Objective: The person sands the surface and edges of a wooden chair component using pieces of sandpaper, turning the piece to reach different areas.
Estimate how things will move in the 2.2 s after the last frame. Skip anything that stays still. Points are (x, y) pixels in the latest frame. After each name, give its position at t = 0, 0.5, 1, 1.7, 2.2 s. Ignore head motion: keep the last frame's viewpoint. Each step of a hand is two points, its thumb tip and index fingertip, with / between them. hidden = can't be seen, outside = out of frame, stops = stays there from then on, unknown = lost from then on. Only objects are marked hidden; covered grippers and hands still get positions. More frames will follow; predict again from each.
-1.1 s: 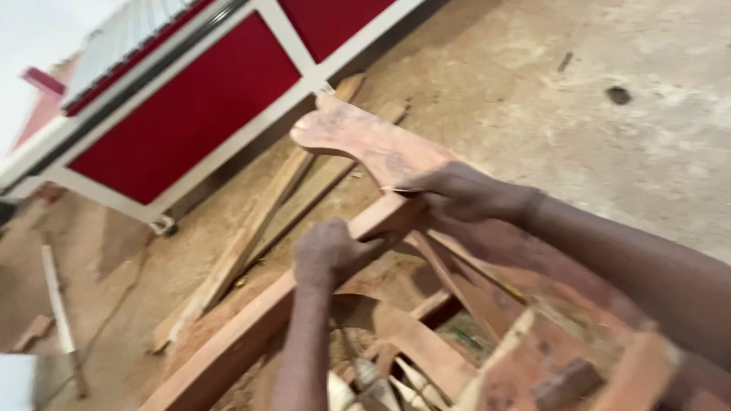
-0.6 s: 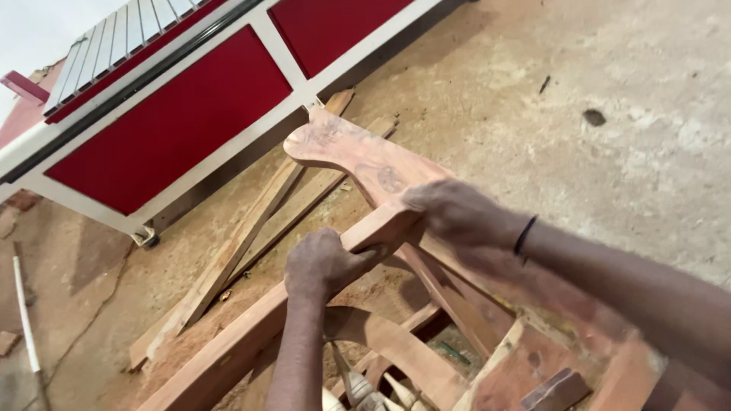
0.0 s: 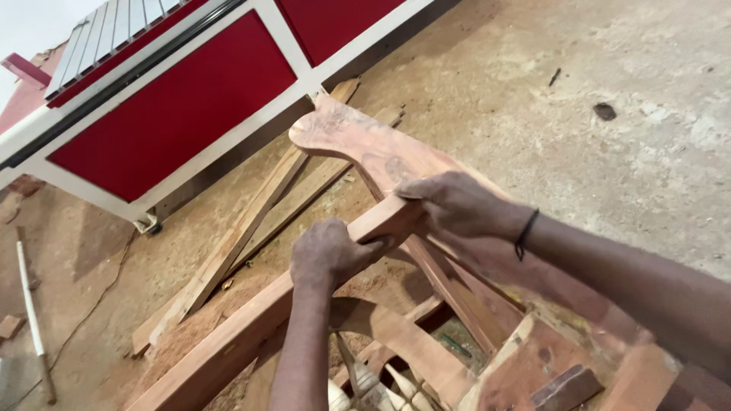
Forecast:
small piece of sandpaper: (405, 194) (416, 189) (417, 185) stops
right hand: (426, 195)/(397, 195) (434, 193)/(406, 189) (430, 186)/(411, 185) (435, 204)/(419, 184) (437, 193)/(419, 183)

